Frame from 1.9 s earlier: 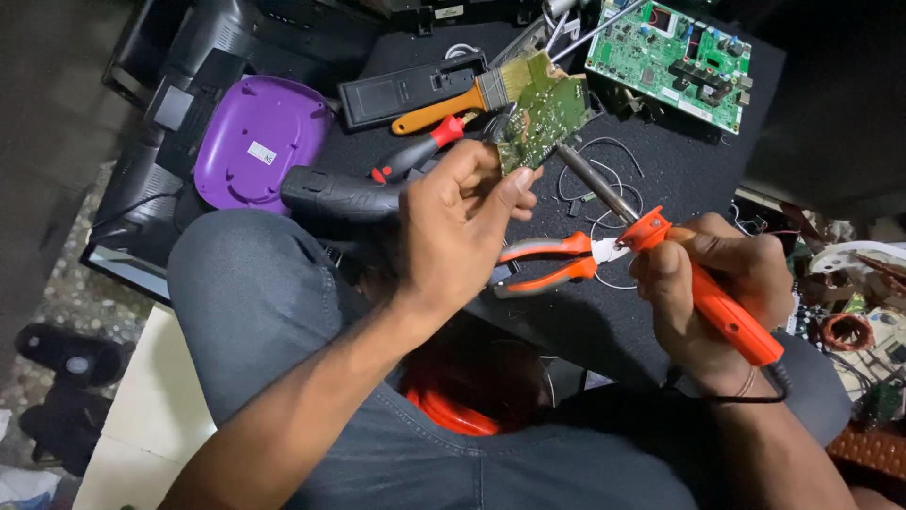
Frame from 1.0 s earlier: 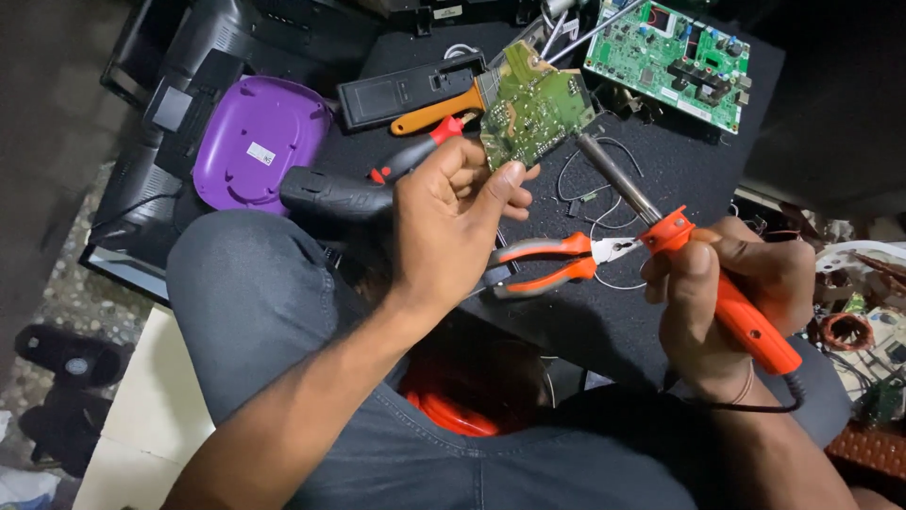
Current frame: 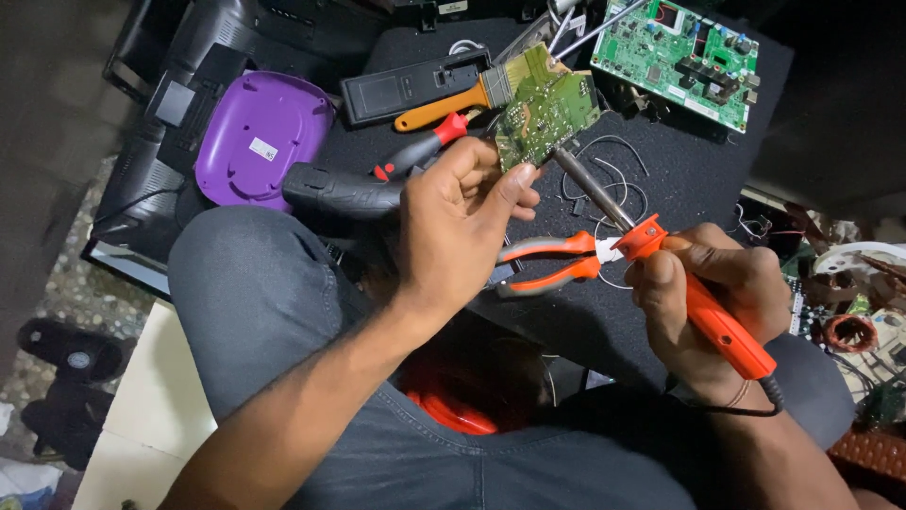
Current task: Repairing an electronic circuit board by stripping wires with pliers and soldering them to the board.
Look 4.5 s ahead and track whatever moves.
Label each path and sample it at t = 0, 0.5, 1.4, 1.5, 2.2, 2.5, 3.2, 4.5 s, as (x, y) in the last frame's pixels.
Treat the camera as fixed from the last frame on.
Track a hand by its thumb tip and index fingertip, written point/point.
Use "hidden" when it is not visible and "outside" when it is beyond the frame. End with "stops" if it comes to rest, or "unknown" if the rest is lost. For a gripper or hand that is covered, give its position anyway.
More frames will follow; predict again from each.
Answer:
orange-handled soldering iron: (658, 255) (657, 256) (669, 255) (665, 257) (680, 251) (695, 240) (689, 255) (692, 249)
left hand: (527, 171)/(523, 183) (531, 174)/(527, 186) (540, 177)/(528, 190) (539, 178)/(529, 188) (544, 182)/(529, 193) (545, 182)/(536, 188) (531, 170)/(509, 184) (544, 181)/(532, 191)
right hand: (659, 257)/(697, 273) (667, 251)/(696, 270) (686, 245)/(716, 259) (676, 244)/(696, 267) (695, 238)/(723, 258) (723, 222)/(743, 247) (709, 250)/(739, 266) (716, 236)/(738, 259)

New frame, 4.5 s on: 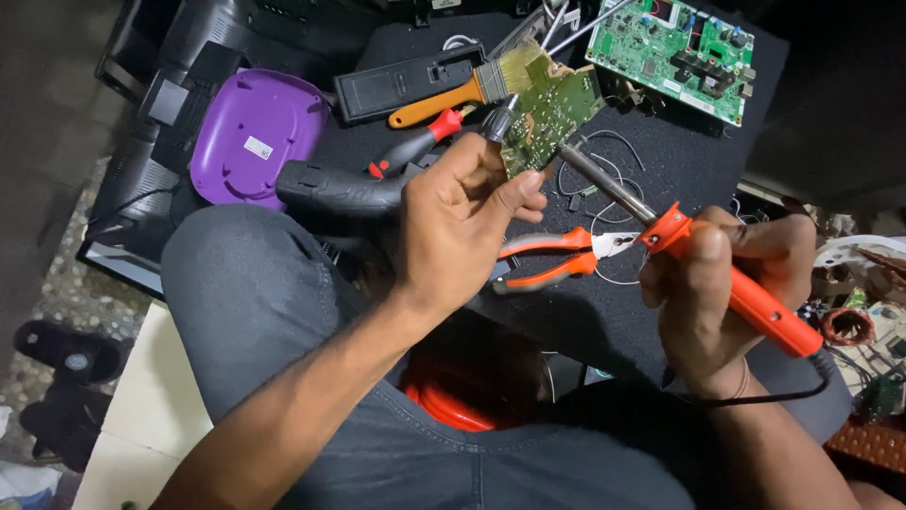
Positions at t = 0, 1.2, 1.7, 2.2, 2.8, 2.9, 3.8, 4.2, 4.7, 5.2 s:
small olive-green circuit board: (549, 113) (540, 103) (537, 107) (540, 109) (546, 113) (546, 112) (538, 105) (544, 109) (547, 108) (536, 97)
orange-handled soldering iron: (685, 244) (744, 213) (659, 253) (655, 252) (671, 257) (669, 254) (658, 257) (652, 257) (651, 258) (662, 265)
left hand: (537, 177)/(525, 187) (523, 166)/(503, 186) (523, 167)/(495, 185) (528, 171)/(503, 187) (536, 178)/(513, 194) (533, 178)/(512, 196) (535, 175)/(501, 174) (530, 174)/(497, 161) (531, 174)/(504, 161) (522, 163)/(490, 151)
right hand: (709, 230)/(731, 253) (785, 199)/(789, 224) (672, 251)/(705, 264) (657, 247)/(693, 260) (685, 243)/(720, 262) (689, 242)/(718, 263) (673, 249)/(707, 267) (668, 249)/(698, 270) (669, 248)/(683, 284) (661, 258)/(666, 285)

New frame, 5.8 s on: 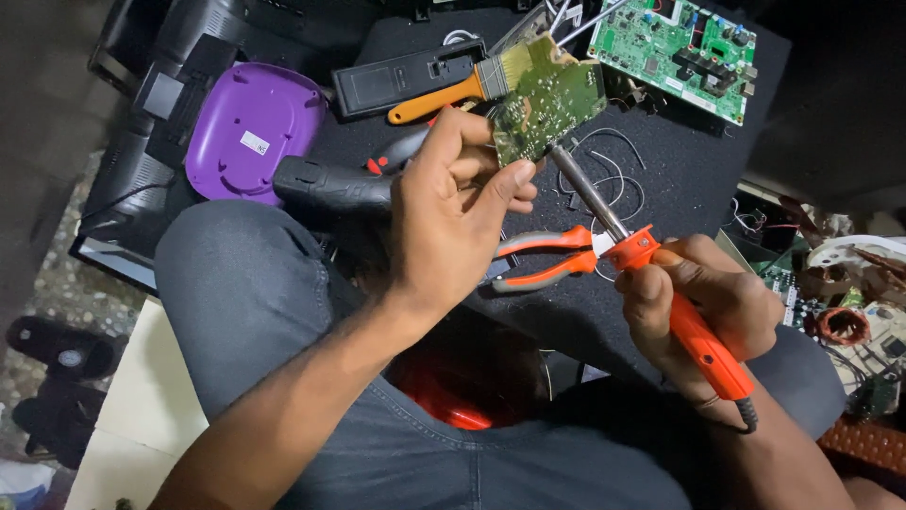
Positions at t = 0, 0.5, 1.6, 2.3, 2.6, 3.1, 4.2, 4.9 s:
orange-handled soldering iron: (646, 265) (661, 260) (681, 241) (665, 251) (672, 250) (652, 262) (673, 253) (674, 251)
left hand: (528, 167)/(499, 160) (536, 178)/(510, 181) (526, 160)/(488, 150) (529, 164)/(490, 165) (536, 169)/(504, 176) (537, 172)/(505, 177) (525, 160)/(489, 156) (536, 171)/(503, 181)
right hand: (648, 269)/(684, 279) (682, 251)/(714, 271) (704, 235)/(729, 251) (677, 250)/(719, 266) (687, 245)/(728, 261) (670, 269)/(696, 295) (689, 247)/(719, 264) (694, 242)/(726, 267)

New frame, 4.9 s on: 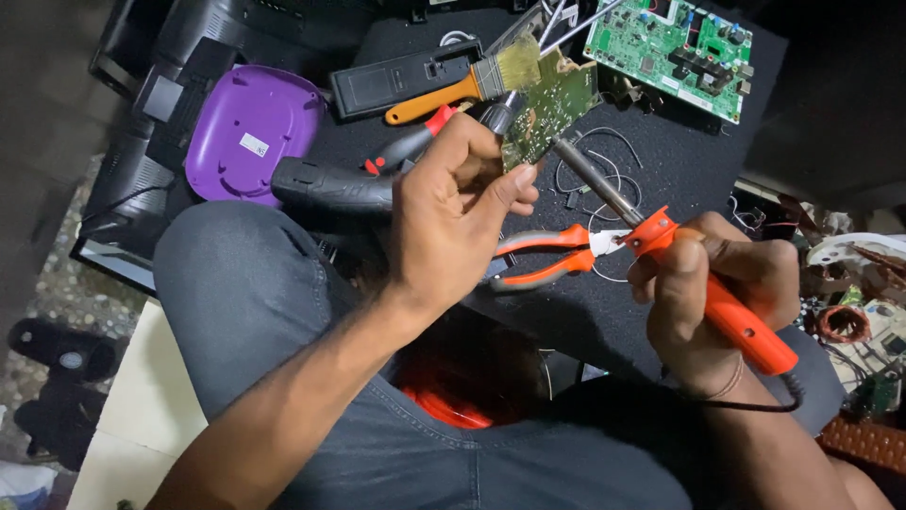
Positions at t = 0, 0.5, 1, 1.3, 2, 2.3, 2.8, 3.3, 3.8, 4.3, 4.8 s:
small olive-green circuit board: (549, 106) (549, 110) (540, 97) (534, 93) (544, 105) (539, 103) (527, 91) (533, 98) stops
orange-handled soldering iron: (668, 248) (676, 246) (673, 244) (672, 252) (659, 252) (640, 256) (645, 254) (641, 255) (644, 260) (646, 255) (666, 239)
left hand: (530, 169)/(497, 179) (537, 176)/(504, 184) (523, 160)/(489, 164) (519, 160)/(480, 161) (528, 170)/(497, 177) (518, 165)/(491, 171) (516, 159)/(480, 158) (517, 162)/(483, 170) (517, 162)/(484, 168) (523, 164)/(486, 170) (526, 171)/(495, 177)
right hand: (688, 239)/(719, 263) (707, 236)/(724, 263) (692, 236)/(715, 263) (690, 252)/(725, 267) (670, 251)/(704, 264) (640, 261)/(676, 281) (650, 255)/(689, 275) (645, 260)/(684, 270) (646, 266)/(679, 266) (663, 255)/(748, 241) (695, 222)/(713, 246)

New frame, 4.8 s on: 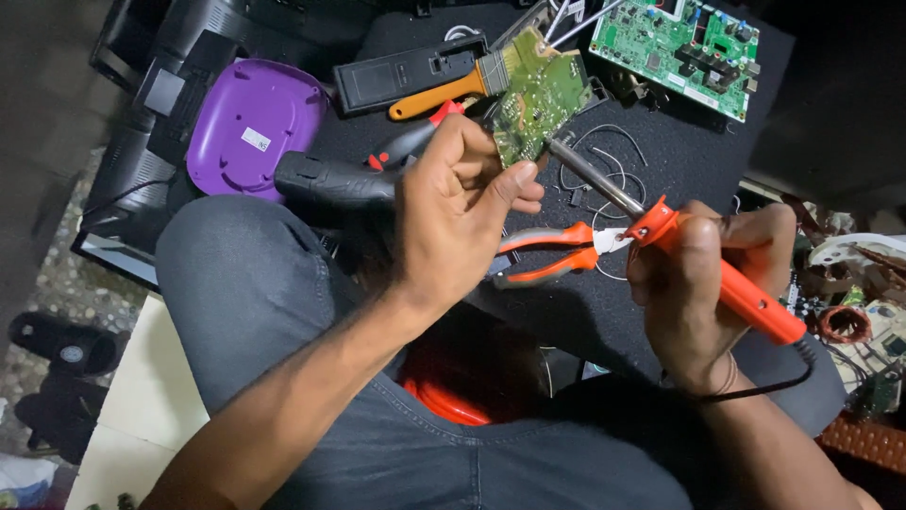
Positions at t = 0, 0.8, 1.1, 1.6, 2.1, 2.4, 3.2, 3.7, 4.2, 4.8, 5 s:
orange-handled soldering iron: (672, 237) (660, 245) (650, 251) (646, 255) (646, 255) (657, 240) (649, 247) (644, 250) (635, 261) (652, 245) (649, 249)
left hand: (531, 166)/(500, 173) (522, 154)/(483, 158) (525, 159)/(488, 164) (530, 166)/(498, 173) (532, 167)/(498, 176) (524, 159)/(491, 164) (525, 159)/(492, 167) (530, 163)/(499, 171) (533, 168)/(505, 177) (530, 166)/(502, 170) (526, 160)/(499, 163)
right hand: (702, 219)/(719, 243) (676, 245)/(713, 256) (662, 250)/(691, 263) (658, 247)/(698, 278) (653, 252)/(681, 297) (679, 231)/(698, 249) (662, 244)/(695, 265) (653, 249)/(694, 274) (640, 254)/(673, 283) (652, 247)/(701, 261) (651, 254)/(695, 259)

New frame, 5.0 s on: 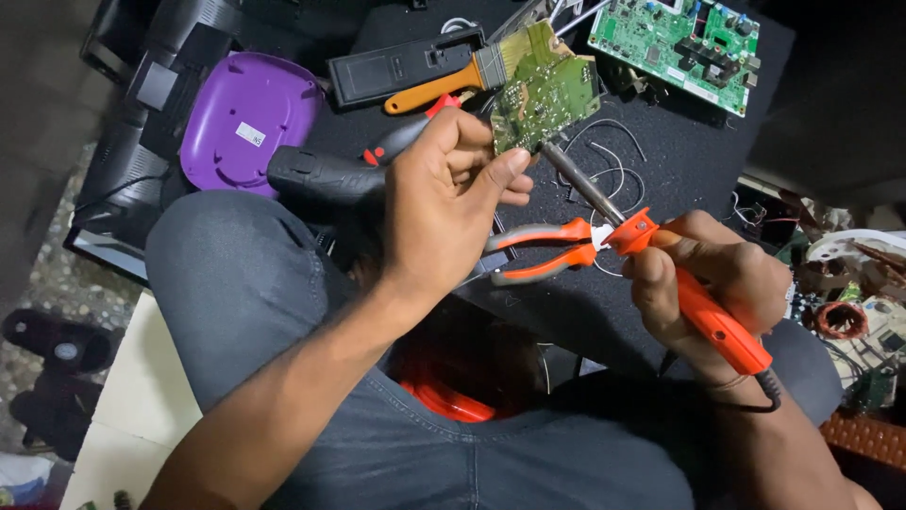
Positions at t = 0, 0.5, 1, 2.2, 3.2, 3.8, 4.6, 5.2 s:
orange-handled soldering iron: (648, 246) (649, 247) (675, 237) (672, 239) (676, 234) (635, 250) (659, 252) (697, 227)
left hand: (524, 156)/(497, 159) (532, 162)/(504, 175) (518, 148)/(492, 154) (534, 163)/(506, 177) (529, 158)/(500, 166) (531, 157)/(502, 167) (520, 151)/(495, 157) (529, 162)/(501, 175)
right hand: (650, 252)/(695, 257) (659, 246)/(695, 261) (696, 231)/(726, 253) (698, 230)/(721, 248) (693, 225)/(725, 241) (650, 248)/(722, 271) (662, 246)/(636, 277) (729, 211)/(746, 240)

